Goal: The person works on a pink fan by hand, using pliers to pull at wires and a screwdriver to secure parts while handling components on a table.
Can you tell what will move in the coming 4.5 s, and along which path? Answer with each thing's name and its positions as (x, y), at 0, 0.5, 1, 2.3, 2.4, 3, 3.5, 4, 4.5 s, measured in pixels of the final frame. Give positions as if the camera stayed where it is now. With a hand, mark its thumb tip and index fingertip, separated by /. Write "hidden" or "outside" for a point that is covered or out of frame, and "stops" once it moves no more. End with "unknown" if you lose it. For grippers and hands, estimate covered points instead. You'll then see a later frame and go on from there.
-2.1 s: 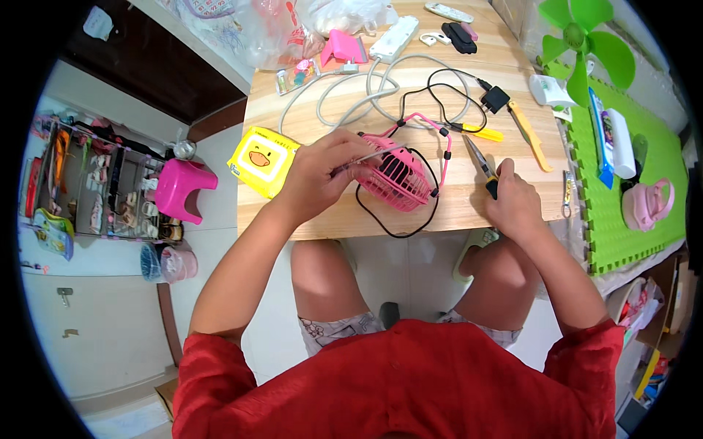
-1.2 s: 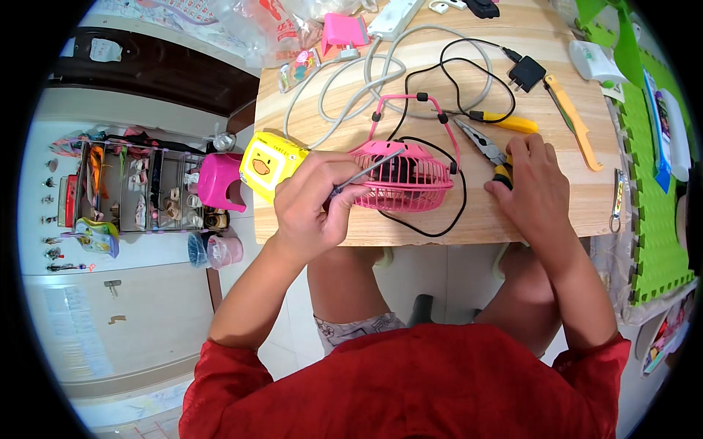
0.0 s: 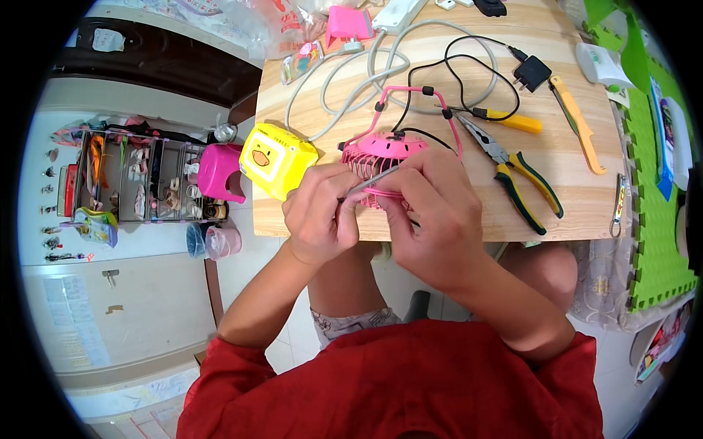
pink desk fan: (384, 165) (386, 165) (404, 167) (420, 172) stops
yellow and green needle-nose pliers: (506, 164) (506, 164) (506, 164) (506, 164) (506, 164) (506, 164) (515, 165) (449, 299) (421, 294)
clear-handled screwdriver: (358, 188) (348, 194) (396, 210) (408, 243) (409, 242) (408, 224) (403, 218) stops
left hand: (355, 180)/(353, 172) (350, 185)/(347, 179) (387, 197)/(392, 188) (417, 250)/(422, 217) (414, 247)/(423, 217) (416, 220)/(426, 222) (413, 216)/(418, 222) (410, 216)/(416, 220) (409, 211)/(413, 226)
right hand: (397, 194)/(395, 185) (394, 205)/(386, 192) (416, 207)/(407, 212) (434, 222)/(431, 226) (437, 221)/(435, 225) (532, 197)/(564, 158) (528, 198)/(556, 171) (463, 335)/(449, 309) (444, 336)/(417, 313)

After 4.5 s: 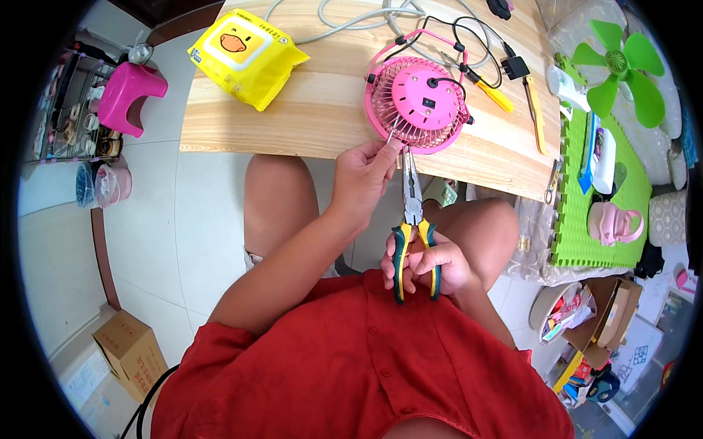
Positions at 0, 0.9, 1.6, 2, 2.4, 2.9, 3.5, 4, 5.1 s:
pink desk fan: (416, 103) (416, 103) (388, 103) (390, 72) (380, 72) (395, 88) (387, 108) (387, 111) (393, 118)
yellow and green needle-nose pliers: (414, 222) (413, 223) (416, 126) (404, 103) (414, 87) (463, 69) (455, 77) (493, 139) (501, 141)
clear-handled screwdriver: (389, 140) (387, 135) (348, 127) (349, 117) (332, 120) (342, 59) (360, 59) (336, 62) (360, 84)
left hand: (398, 138)/(396, 155) (397, 134)/(397, 148) (368, 93)/(369, 103) (385, 69)/(373, 76) (353, 73)/(363, 88) (376, 78)/(365, 47) (378, 78)/(370, 62) (358, 87)/(357, 72) (379, 102)/(374, 82)
right hand: (426, 269)/(390, 248) (426, 271)/(390, 251) (427, 147)/(438, 109) (429, 116)/(427, 81) (422, 102)/(427, 67) (439, 92)/(452, 71) (422, 105)/(440, 91) (495, 172)/(497, 166) (510, 186)/(542, 204)

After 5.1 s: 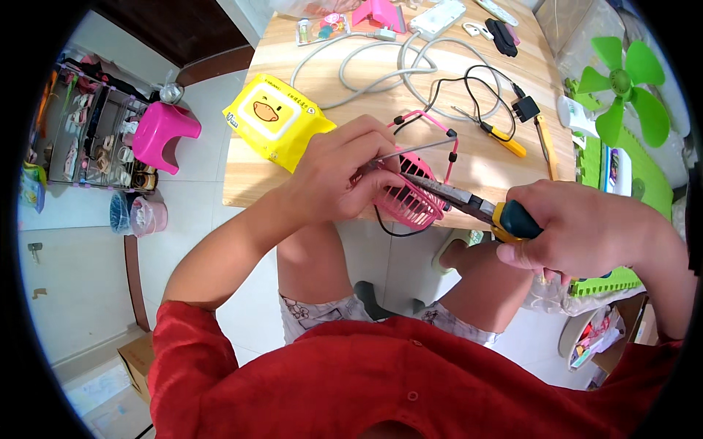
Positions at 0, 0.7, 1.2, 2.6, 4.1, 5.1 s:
pink desk fan: (409, 190) (394, 181) (396, 179) (390, 182) (398, 174) (406, 182)
yellow and green needle-nose pliers: (492, 214) (499, 227) (499, 231) (493, 240) (486, 234) (480, 245)
clear-handled screwdriver: (379, 160) (346, 203) (367, 197) (373, 201) (379, 184) (378, 188)
left hand: (396, 175)/(391, 159) (336, 209)/(337, 210) (353, 203)/(352, 200) (367, 198)/(370, 218) (370, 184)/(382, 192) (371, 196)/(370, 186)
right hand: (506, 245)/(539, 256) (494, 254)/(512, 261) (492, 257)/(509, 260) (483, 268)/(502, 272) (476, 264)/(494, 284) (474, 278)/(500, 303)

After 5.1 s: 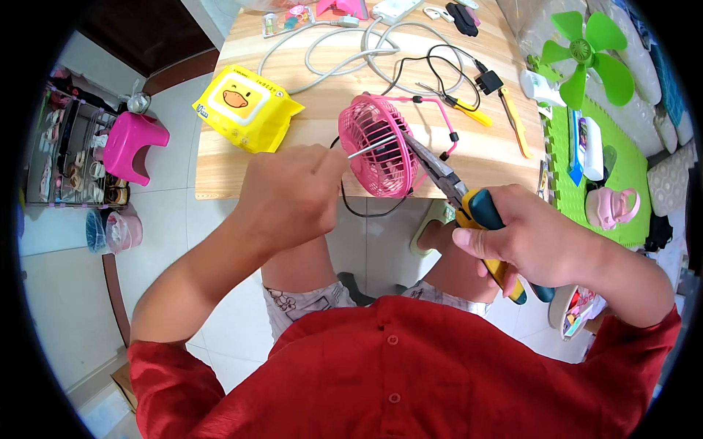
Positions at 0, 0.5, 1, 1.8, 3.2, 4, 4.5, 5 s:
pink desk fan: (379, 145) (378, 148) (383, 139) (380, 161) (377, 156) (377, 156) (379, 153) (374, 157)
yellow and green needle-nose pliers: (460, 199) (460, 196) (462, 189) (444, 231) (453, 213) (457, 207) (465, 203) (461, 203)
clear-handled screwdriver: (351, 156) (339, 179) (355, 143) (336, 185) (343, 161) (334, 167) (363, 147) (361, 153)
left hand: (346, 164)/(344, 156) (331, 149)/(352, 169) (352, 146)/(347, 140) (331, 183)/(336, 205) (332, 163)/(335, 156) (345, 154)/(351, 165) (344, 164)/(342, 160) (347, 151)/(352, 149)
right hand: (459, 232)/(490, 255) (458, 228)/(487, 249) (458, 216)/(488, 242) (444, 259)/(463, 263) (446, 248)/(466, 242) (449, 242)/(474, 241) (453, 238)/(482, 241) (451, 235)/(475, 249)

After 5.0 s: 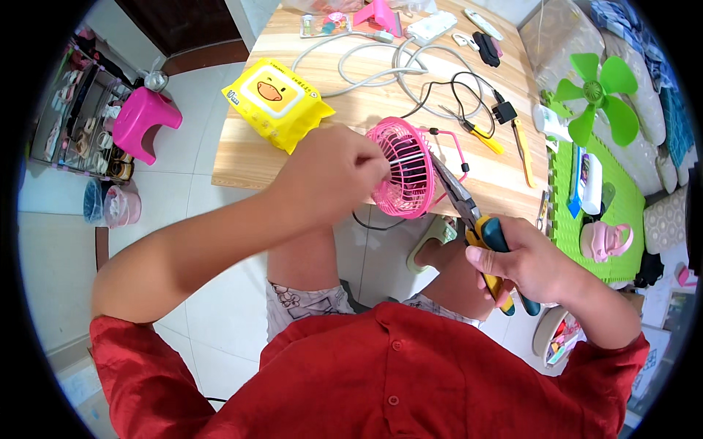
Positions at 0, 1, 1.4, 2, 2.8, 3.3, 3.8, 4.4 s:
pink desk fan: (402, 168) (404, 157) (405, 156) (401, 154) (391, 183) (398, 163) (397, 162) (384, 149)
yellow and green needle-nose pliers: (475, 219) (474, 206) (476, 206) (491, 191) (479, 160) stops
clear-handled screwdriver: (391, 162) (388, 155) (398, 145) (394, 103) (351, 213) (404, 158) (462, 209) (433, 207)
left hand: (379, 158)/(382, 158) (385, 159)/(379, 167) (365, 157)/(364, 152) (399, 124)/(414, 110) (354, 176)/(372, 168) (387, 157)/(392, 148) (377, 124)/(379, 117) (337, 178)/(335, 180)
right hand: (464, 247)/(483, 263) (466, 231)/(478, 260) (466, 230)/(479, 259) (488, 209)/(491, 218) (473, 173)/(496, 158) (406, 159)/(398, 148) (472, 183)/(459, 187) (432, 210)/(416, 207)

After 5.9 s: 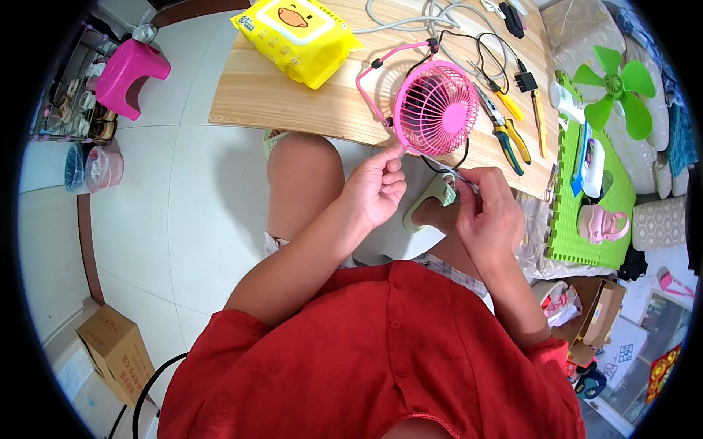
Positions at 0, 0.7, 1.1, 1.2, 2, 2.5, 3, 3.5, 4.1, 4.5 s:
pink desk fan: (435, 109) (437, 110) (438, 112) (439, 112) (438, 113) (440, 115) (444, 116) (445, 115) (458, 115) (422, 114)
clear-handled screwdriver: (459, 177) (456, 174) (453, 174) (454, 176) (456, 179) (449, 178) (458, 172) (460, 172) (496, 158) (484, 180)
left hand: (398, 142)/(394, 148) (399, 141)/(396, 146) (401, 142)/(399, 147) (401, 142)/(399, 147) (399, 142)/(397, 149) (401, 142)/(398, 151) (405, 139)/(404, 138) (405, 140)/(404, 140) (437, 93)/(435, 84) (465, 122)/(457, 115)
right hand: (464, 183)/(466, 175) (460, 189)/(468, 177) (461, 193)/(460, 180) (460, 192)/(460, 181) (459, 186)/(465, 178) (460, 189)/(464, 179) (457, 174)/(464, 174) (461, 170)/(464, 174) (497, 157)/(493, 162) (485, 177)/(484, 176)

